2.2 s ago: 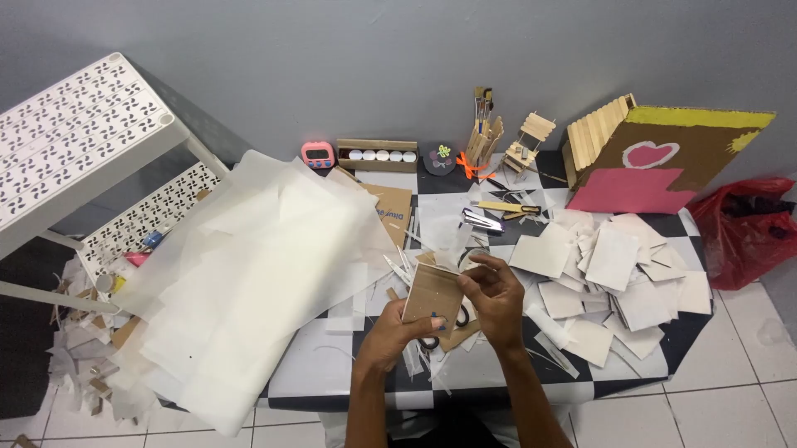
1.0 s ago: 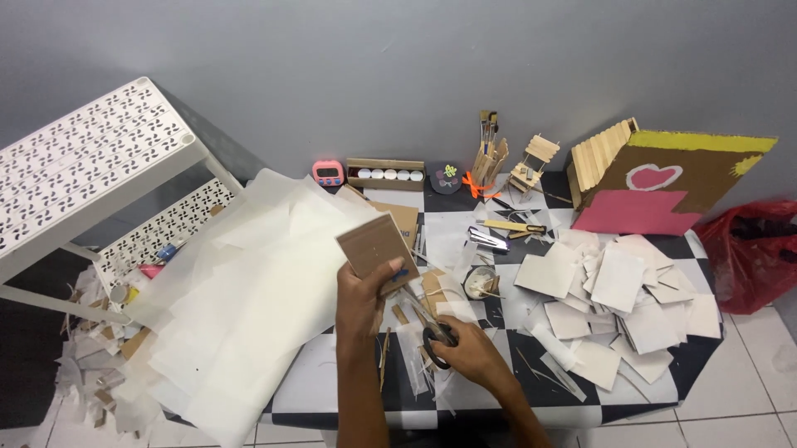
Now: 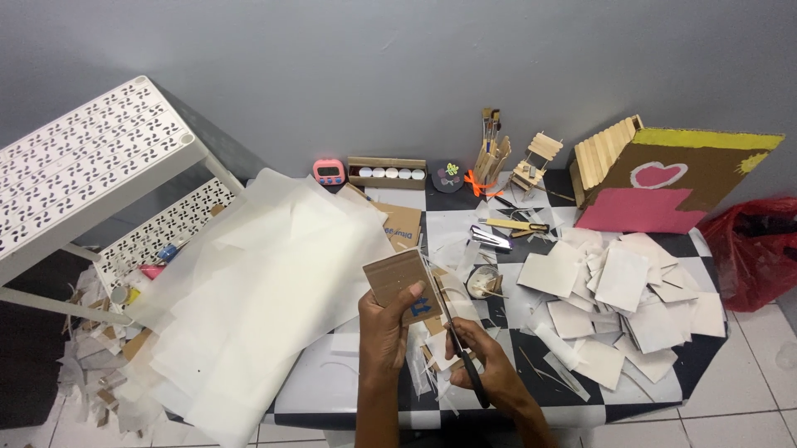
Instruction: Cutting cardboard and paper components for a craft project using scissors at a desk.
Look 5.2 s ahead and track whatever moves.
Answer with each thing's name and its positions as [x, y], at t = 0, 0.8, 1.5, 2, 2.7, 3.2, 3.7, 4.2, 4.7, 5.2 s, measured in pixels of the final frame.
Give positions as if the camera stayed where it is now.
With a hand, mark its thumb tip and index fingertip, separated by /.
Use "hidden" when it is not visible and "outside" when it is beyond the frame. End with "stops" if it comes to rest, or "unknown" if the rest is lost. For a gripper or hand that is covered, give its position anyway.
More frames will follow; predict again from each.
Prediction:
cardboard square with blue arrows and white paper backing: [402, 286] [406, 287] [415, 289] [416, 290] [428, 294] [433, 297] [439, 315] [425, 304] [440, 269] [389, 267]
black-handled scissors: [453, 333] [450, 334] [456, 334] [456, 331] [464, 323] [465, 318] [503, 276] [491, 280] [501, 273] [450, 317]
left hand: [419, 287]/[412, 270] [421, 285]/[413, 269] [433, 287]/[424, 271] [433, 289]/[424, 274] [447, 293]/[439, 283] [451, 297]/[443, 282] [448, 325]/[442, 323] [427, 310]/[411, 276] [396, 291]/[400, 268] [418, 283]/[406, 266]
right hand: [446, 374]/[442, 324] [445, 374]/[438, 329] [445, 369]/[444, 327] [443, 365]/[444, 326] [448, 354]/[450, 318] [447, 347]/[452, 314] [473, 309]/[484, 277] [467, 310]/[476, 282] [472, 289]/[486, 272] [437, 344]/[436, 317]

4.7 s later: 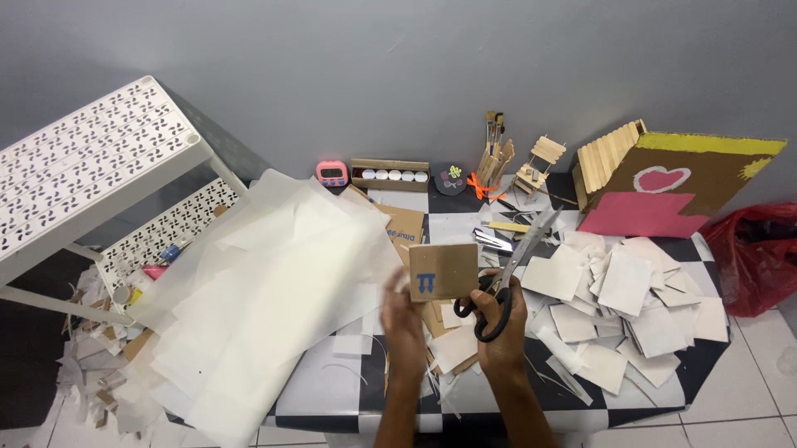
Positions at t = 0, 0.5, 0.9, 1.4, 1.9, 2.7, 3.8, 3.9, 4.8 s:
cardboard square with blue arrows and white paper backing: [443, 271] [393, 270] [394, 270] [395, 272] [399, 272] [411, 275] [425, 281] stops
black-handled scissors: [506, 276] [453, 320] [443, 329] [443, 328] [449, 330] [455, 325] [465, 317] stops
left hand: [399, 293]/[403, 270] [421, 285]/[410, 269] [425, 284]/[414, 270] [428, 286]/[416, 270] [433, 284]/[419, 268] [444, 291]/[430, 277] [458, 297]/[451, 294] [457, 297]/[451, 302] [454, 302]/[446, 288]
right hand: [475, 292]/[489, 275] [440, 347]/[439, 320] [428, 357]/[429, 327] [429, 353]/[431, 329] [433, 350]/[437, 328] [438, 345]/[442, 324] [443, 334]/[449, 314] stops

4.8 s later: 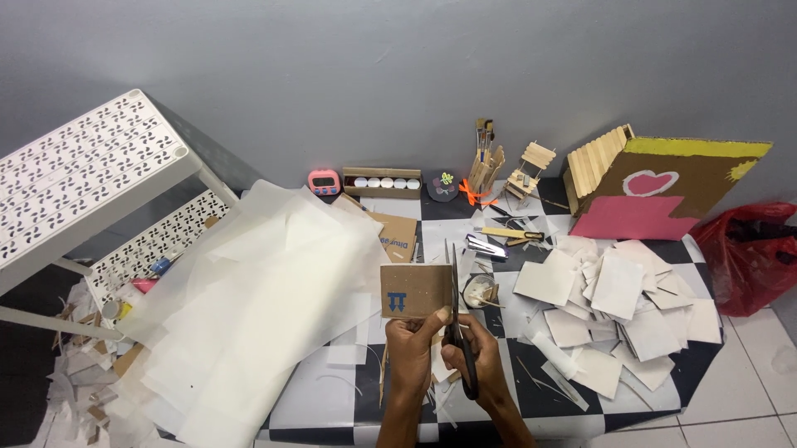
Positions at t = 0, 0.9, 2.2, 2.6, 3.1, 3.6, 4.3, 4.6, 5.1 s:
cardboard square with blue arrows and white paper backing: [416, 290] [420, 294] [386, 283] [391, 283] [394, 284] [394, 285] [410, 288] [412, 288] [420, 288]
black-handled scissors: [456, 324] [488, 300] [446, 329] [439, 340] [440, 341] [441, 342] [447, 338] [448, 336] [454, 324]
left hand: [447, 311]/[439, 298] [445, 320]/[437, 328] [404, 298]/[391, 278] [413, 300]/[402, 284] [420, 300]/[409, 285] [421, 301]/[409, 287] [436, 306]/[425, 292] [436, 306]/[427, 297] [444, 305]/[434, 296]
right hand: [442, 346]/[443, 323] [464, 326]/[467, 307] [431, 360]/[431, 322] [429, 372]/[425, 332] [429, 372]/[426, 338] [427, 369]/[428, 347] [431, 360]/[434, 334] [432, 358]/[435, 338] [437, 341]/[437, 322]

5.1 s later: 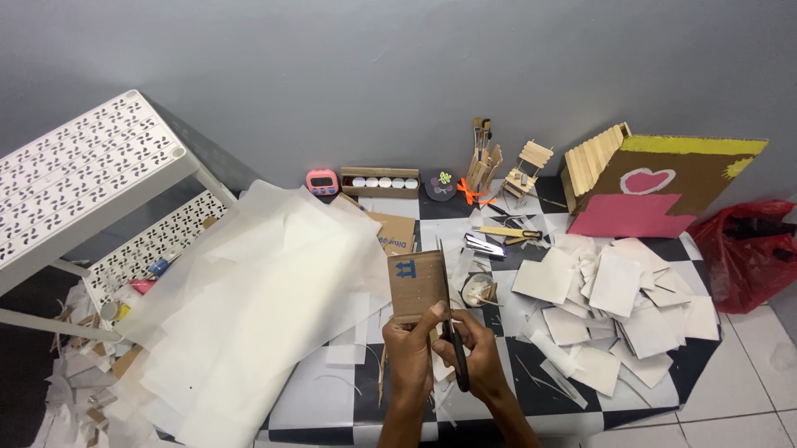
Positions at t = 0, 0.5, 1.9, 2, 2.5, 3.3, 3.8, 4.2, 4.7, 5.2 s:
cardboard square with blue arrows and white paper backing: [418, 287] [420, 287] [395, 307] [395, 307] [398, 307] [395, 306] [405, 309] [415, 318] [418, 316] [476, 306]
black-handled scissors: [452, 324] [453, 314] [438, 334] [439, 334] [438, 334] [442, 323] [424, 328] [430, 349] [446, 354] [446, 354]
left hand: [441, 305]/[433, 296] [442, 306]/[435, 297] [413, 304]/[386, 288] [413, 304]/[391, 289] [416, 304]/[398, 292] [412, 303]/[391, 289] [419, 308]/[413, 287] [429, 317]/[410, 297] [429, 318]/[421, 299] [424, 315]/[421, 290]
right hand: [436, 341]/[435, 322] [436, 331]/[439, 313] [427, 363]/[420, 331] [426, 362]/[420, 328] [425, 361]/[418, 329] [423, 345]/[430, 325] [429, 352]/[432, 327] [426, 350]/[434, 349] [439, 336]/[430, 338] [507, 322]/[508, 317]

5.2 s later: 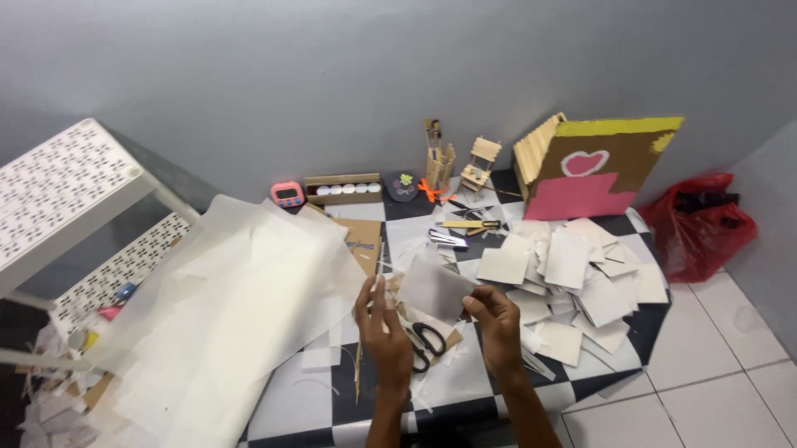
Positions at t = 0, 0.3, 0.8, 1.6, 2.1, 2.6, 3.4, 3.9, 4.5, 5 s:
cardboard square with blue arrows and white paper backing: [436, 289] [475, 293] [563, 264] [569, 260] stops
black-handled scissors: [412, 336] [412, 336] [412, 336] [412, 336] [409, 335] [403, 328] [419, 298] [437, 274] [436, 271] [404, 324]
small plain brown cardboard piece: hidden [410, 289] [410, 289] [410, 289] [404, 291] [371, 263] [350, 252] [390, 284] [375, 287] [349, 286]
left hand: [385, 301]/[380, 279] [461, 293]/[450, 275] [543, 267]/[537, 248] [511, 269]/[515, 264] [392, 289]/[391, 274] [355, 265]/[356, 266] [340, 256]/[334, 248] [391, 298]/[373, 284] [407, 290]/[403, 290] [377, 296]/[374, 289]
right hand: [465, 300]/[466, 296] [505, 296]/[502, 295] [586, 278]/[598, 270] [547, 268]/[549, 274] [407, 342]/[406, 321] [412, 348]/[413, 326] [411, 337]/[409, 298] [416, 301]/[425, 272] [411, 296]/[423, 277] [404, 356]/[393, 328]

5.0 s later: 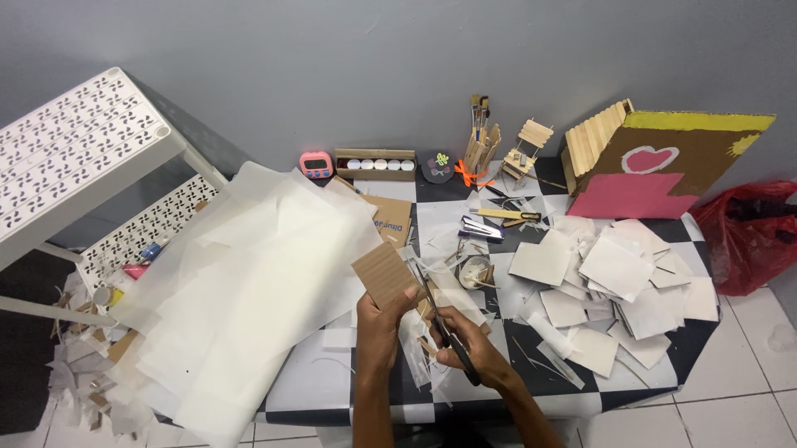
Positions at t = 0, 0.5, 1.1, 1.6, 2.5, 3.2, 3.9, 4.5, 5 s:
black-handled scissors: [440, 321] [440, 323] [440, 325] [443, 326] [441, 325] [440, 306] [438, 303] [434, 321] [434, 321]
small plain brown cardboard piece: [386, 276] [389, 276] [393, 278] [397, 280] [402, 287] [378, 289] [379, 297] [395, 305] [394, 309]
left hand: [414, 288]/[409, 279] [417, 290]/[409, 284] [418, 292]/[412, 285] [421, 292]/[416, 280] [412, 278]/[409, 275] [384, 280]/[383, 269] [383, 311]/[372, 278] [389, 321]/[395, 286] [393, 326]/[400, 289]
right hand: [435, 355]/[423, 320] [437, 358]/[425, 325] [434, 358]/[428, 330] [432, 352]/[433, 332] [427, 346]/[430, 333] [427, 334]/[438, 311] [431, 331]/[451, 305] [395, 266]/[408, 247] [421, 261]/[420, 268]

